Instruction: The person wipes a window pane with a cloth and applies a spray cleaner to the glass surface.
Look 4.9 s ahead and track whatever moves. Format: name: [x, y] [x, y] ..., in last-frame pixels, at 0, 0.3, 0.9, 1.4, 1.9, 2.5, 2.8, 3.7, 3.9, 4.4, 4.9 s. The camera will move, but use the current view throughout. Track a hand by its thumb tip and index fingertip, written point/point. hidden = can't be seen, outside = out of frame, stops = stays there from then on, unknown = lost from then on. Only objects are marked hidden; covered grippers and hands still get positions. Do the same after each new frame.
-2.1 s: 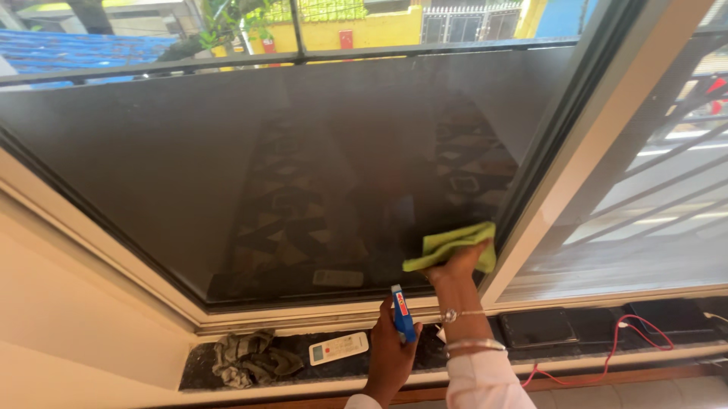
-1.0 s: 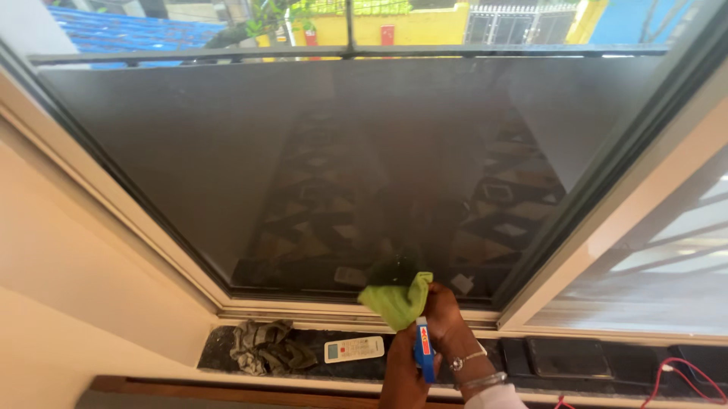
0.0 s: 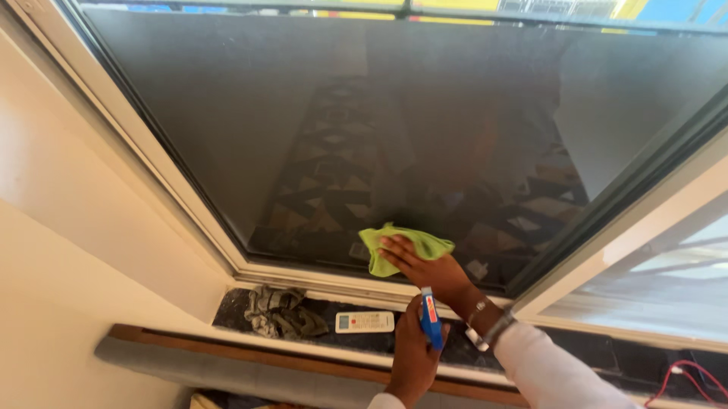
green cleaning cloth: [400, 247] [422, 233] [438, 242] [394, 241] [373, 238] [353, 204] [311, 179] [223, 164] [261, 175] [233, 155] [239, 12]
spray bottle with blue nozzle: [431, 324] [429, 318] [404, 315] [398, 321] [336, 305] [280, 255] [240, 256] [192, 256] [187, 254] [196, 245] [187, 249]
left hand: [447, 325]/[422, 294] [444, 319]/[423, 289] [422, 317]/[398, 290] [414, 320]/[396, 298] [346, 300]/[334, 287] [293, 240]/[281, 232] [257, 234]/[247, 227] [206, 236]/[200, 230] [202, 235]/[195, 227] [210, 229]/[203, 221] [203, 228]/[196, 219]
right hand: [414, 267]/[383, 247] [426, 253]/[399, 232] [442, 264]/[417, 244] [412, 265]/[377, 243] [382, 259]/[352, 238] [356, 236]/[326, 208] [309, 214]/[289, 184] [215, 192]/[197, 152] [244, 199]/[241, 161] [226, 179]/[221, 135] [197, 54]/outside

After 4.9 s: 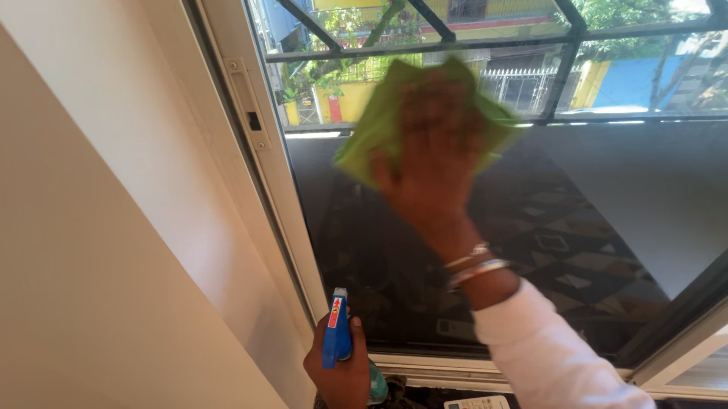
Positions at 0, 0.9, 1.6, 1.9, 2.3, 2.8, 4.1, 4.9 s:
green cleaning cloth: [423, 123] [405, 223] [485, 194] [617, 105] [642, 146] [630, 76] [685, 34] outside
spray bottle with blue nozzle: [340, 343] [336, 290] [406, 264] [474, 228] [513, 216] [533, 209] [590, 116] [512, 83]
left hand: [355, 318]/[342, 310] [351, 261]/[337, 254] [424, 228]/[404, 223] [497, 193]/[474, 188] [540, 177]/[517, 170] [561, 170]/[536, 162] [624, 70]/[589, 73] [547, 21]/outside
right hand: [375, 159]/[409, 102] [375, 243]/[382, 201] [449, 212]/[461, 161] [548, 131]/[601, 64] [582, 161]/[627, 101] [566, 108]/[614, 29] [611, 64]/outside [635, 33]/outside

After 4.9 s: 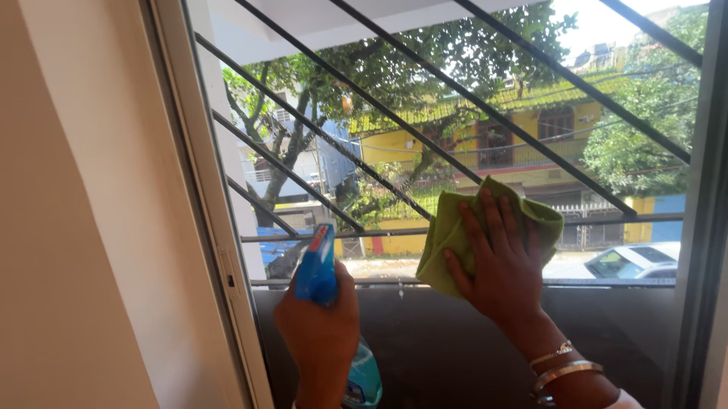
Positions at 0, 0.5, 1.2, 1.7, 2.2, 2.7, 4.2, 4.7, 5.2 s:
green cleaning cloth: [489, 236] [492, 296] [494, 329] [416, 329] [370, 329] [365, 296] [344, 57] [293, 51] [389, 47]
spray bottle with blue nozzle: [325, 295] outside hidden hidden hidden hidden hidden hidden hidden
left hand: [342, 263]/[325, 247] outside unknown
right hand: [448, 252]/[465, 204] [469, 320]/[460, 276] [464, 348]/[461, 303] [400, 353]/[390, 309] [355, 346]/[345, 307] [337, 312]/[346, 264] [331, 65]/[338, 29] [281, 70]/[281, 31] [367, 63]/[378, 21]

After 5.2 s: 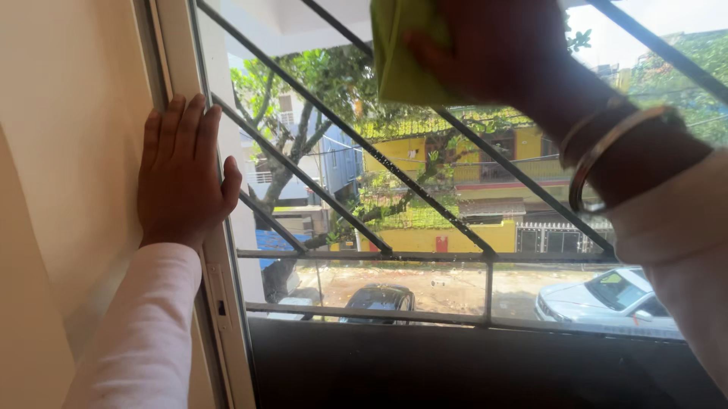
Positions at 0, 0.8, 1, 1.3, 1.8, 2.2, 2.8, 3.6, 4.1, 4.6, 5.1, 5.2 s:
green cleaning cloth: [438, 40] [504, 262] [520, 261] [461, 377] [489, 299] [336, 340] [616, 310] [582, 241] [591, 250] [476, 216] [698, 173] [559, 198]
left hand: [225, 157]/[213, 109] [224, 153]/[209, 115] [218, 155]/[207, 117] [214, 157]/[204, 121] [217, 161]/[207, 126] [214, 155]/[197, 119] [202, 165]/[195, 125] unknown
right hand: [408, 60]/[425, 5] [484, 292]/[464, 236] [490, 294]/[481, 232] [465, 401]/[427, 358] [442, 333]/[464, 262] [320, 373]/[304, 313] [545, 324]/[602, 262] [525, 259]/[585, 197] [537, 266]/[582, 212] [445, 249]/[454, 197] [621, 177]/[702, 121] [510, 219]/[534, 172]

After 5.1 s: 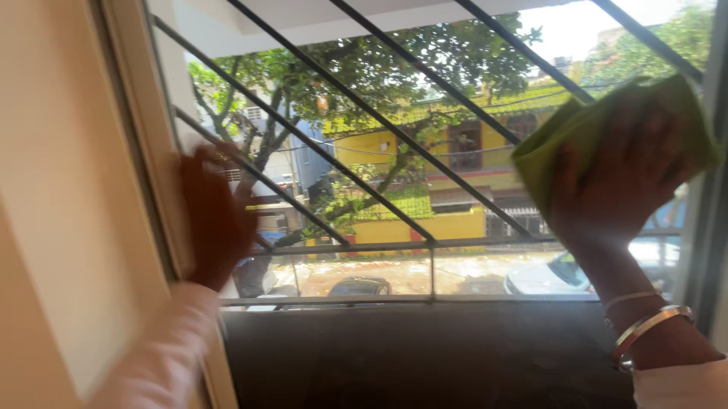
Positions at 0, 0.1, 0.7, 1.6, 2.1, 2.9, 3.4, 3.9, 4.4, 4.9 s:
green cleaning cloth: [609, 150] [501, 178] [389, 63] [237, 25] [251, 252] [397, 153] [560, 97] [665, 94] outside [299, 34]
left hand: [258, 200]/[244, 170] [392, 253]/[385, 243] [458, 125]/[463, 84] [317, 43]/[320, 18] [309, 273]/[290, 232] [475, 184]/[469, 155] [644, 170]/[644, 142] outside [551, 50]/outside [351, 64]/[332, 10]
right hand: [549, 157]/[610, 106] [461, 198]/[480, 155] unknown

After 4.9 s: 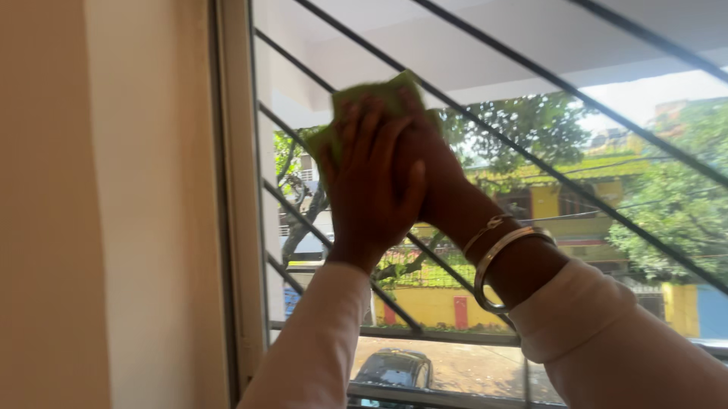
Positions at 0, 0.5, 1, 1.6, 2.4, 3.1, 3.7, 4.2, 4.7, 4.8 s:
green cleaning cloth: [370, 136] [315, 127] [324, 253] [381, 289] [672, 173] outside outside [414, 10] [325, 110] [322, 138]
left hand: [420, 167]/[405, 119] [341, 151]/[332, 108] [372, 288]/[348, 237] [437, 343]/[411, 284] outside outside outside outside/[533, 3] [366, 123]/[349, 78] [353, 164]/[330, 121]
right hand: [365, 174]/[346, 126] [311, 170]/[295, 117] [319, 275]/[295, 239] [393, 292]/[385, 243] [619, 217]/[656, 153] [706, 153]/outside [640, 64]/outside [457, 76]/[488, 24] [327, 148]/[316, 95] [316, 190]/[291, 127]

